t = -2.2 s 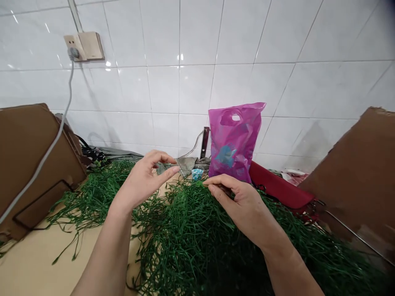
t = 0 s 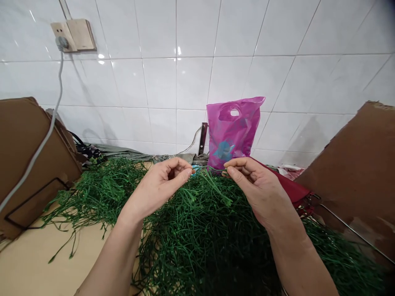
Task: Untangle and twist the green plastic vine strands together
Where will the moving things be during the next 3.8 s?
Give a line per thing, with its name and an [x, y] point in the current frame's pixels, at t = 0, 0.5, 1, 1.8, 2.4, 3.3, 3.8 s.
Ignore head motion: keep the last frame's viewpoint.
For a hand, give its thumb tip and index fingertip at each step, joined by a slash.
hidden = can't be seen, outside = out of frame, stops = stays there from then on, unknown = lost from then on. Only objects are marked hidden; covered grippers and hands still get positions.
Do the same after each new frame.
green plastic vine sprig: [207, 175] [204, 174] [203, 177] [194, 170] [207, 177] [196, 168] [201, 165]
left hand: [192, 170]/[191, 177] [195, 172]/[193, 179] [196, 173]/[193, 181] [184, 161]/[175, 175] [204, 173]/[197, 184] [192, 160]/[189, 172] [197, 160]/[193, 168]
right hand: [226, 167]/[224, 167] [215, 176]/[209, 174] [211, 176]/[207, 178] [259, 157]/[260, 165] [214, 182]/[208, 179] [240, 175]/[238, 177] [223, 175]/[218, 176]

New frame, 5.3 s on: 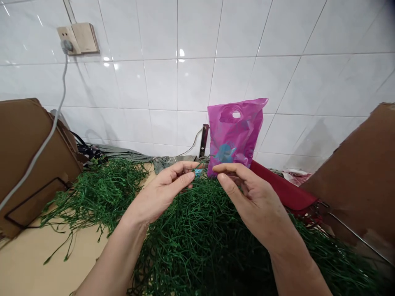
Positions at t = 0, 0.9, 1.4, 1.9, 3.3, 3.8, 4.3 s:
left hand: [197, 173]/[203, 169] [200, 174]/[200, 182] [200, 173]/[199, 184] [197, 167]/[194, 180] [197, 172]/[198, 169] [195, 171]/[196, 167] [198, 169]/[193, 165]
right hand: [219, 175]/[213, 170] [210, 181]/[205, 180] [233, 167]/[236, 172] [215, 183]/[209, 177] [200, 218]/[186, 228] unknown

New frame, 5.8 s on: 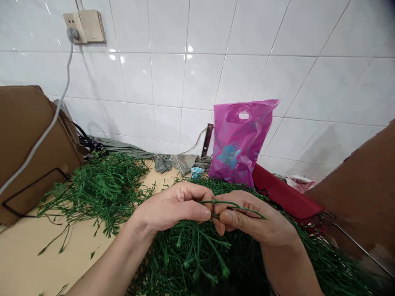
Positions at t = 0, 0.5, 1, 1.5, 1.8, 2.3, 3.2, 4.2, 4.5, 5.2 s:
green plastic vine sprig: [211, 215] [211, 206] [208, 182] [194, 223] [204, 192] [206, 181] [203, 179] [195, 190] [201, 184] [202, 183]
left hand: [213, 218]/[202, 219] [214, 193]/[205, 204] [209, 183]/[206, 190] [203, 195]/[192, 214] [205, 168]/[202, 185] [208, 174]/[202, 184] [202, 187]/[193, 193] [195, 190]/[186, 200] [204, 180]/[197, 194] [204, 184]/[197, 198]
right hand: [218, 216]/[220, 240] [225, 199]/[223, 219] [212, 187]/[213, 202] unknown

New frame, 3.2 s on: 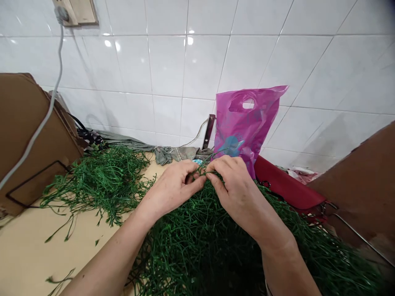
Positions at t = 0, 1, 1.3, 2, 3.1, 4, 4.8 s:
green plastic vine sprig: [204, 170] [195, 180] [202, 175] [203, 174] [196, 165] [203, 163] [207, 172]
left hand: [203, 178]/[193, 184] [195, 180]/[186, 191] [205, 171]/[197, 185] [204, 176]/[198, 189] [206, 163]/[206, 172] [204, 161]/[209, 163] [208, 174]/[205, 177]
right hand: [210, 173]/[207, 180] [218, 176]/[222, 196] [208, 181]/[205, 187] [203, 178]/[209, 193] [229, 179]/[223, 179] [212, 170]/[210, 171] [213, 167]/[210, 169]

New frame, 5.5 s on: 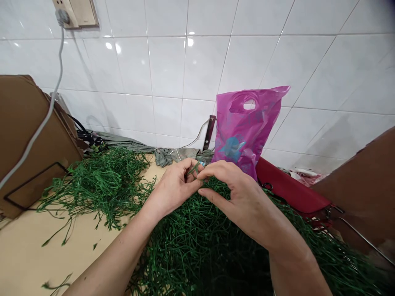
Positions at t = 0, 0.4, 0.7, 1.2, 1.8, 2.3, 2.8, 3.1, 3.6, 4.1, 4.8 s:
green plastic vine sprig: [196, 171] [202, 177] [211, 173] [210, 172] [212, 185] [205, 168] [209, 167] [214, 172] [210, 172] [197, 167] [212, 166]
left hand: [202, 180]/[201, 179] [207, 181]/[202, 179] [211, 176]/[208, 174] [211, 179]/[203, 184] [200, 182]/[194, 193] [200, 173]/[203, 167] [200, 170]/[211, 163] [213, 177]/[214, 175] [210, 175]/[206, 178] [191, 147]/[214, 161] [199, 158]/[213, 164]
right hand: [201, 187]/[197, 180] [209, 184]/[205, 183] [219, 173]/[218, 178] [212, 172]/[207, 180] [234, 187]/[230, 206] [216, 174]/[216, 189] [220, 186]/[223, 202] [215, 184]/[214, 201] [212, 175]/[211, 183] [227, 168]/[222, 171] [218, 163]/[219, 168]

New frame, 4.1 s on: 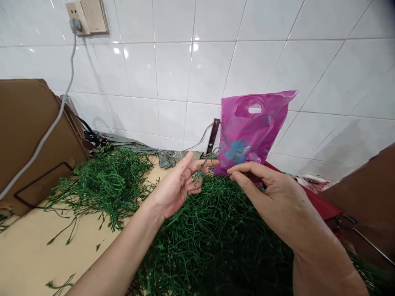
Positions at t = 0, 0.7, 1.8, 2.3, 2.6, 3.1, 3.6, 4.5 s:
green plastic vine sprig: [202, 170] [217, 170] [207, 162] [197, 161] [206, 165] [212, 175] [221, 181] [216, 180]
left hand: [196, 150]/[219, 165] [204, 162]/[218, 168] [201, 162]/[202, 160] [201, 165]/[203, 170] [205, 169]/[204, 176] [211, 175]/[209, 180] [216, 176]/[210, 187] [215, 180]/[213, 186]
right hand: [233, 173]/[227, 176] [224, 167]/[224, 172] [203, 180]/[208, 188] [201, 185]/[203, 189] [235, 163]/[232, 168] [216, 174]/[214, 177] [263, 166]/[261, 168] [220, 181]/[218, 179]

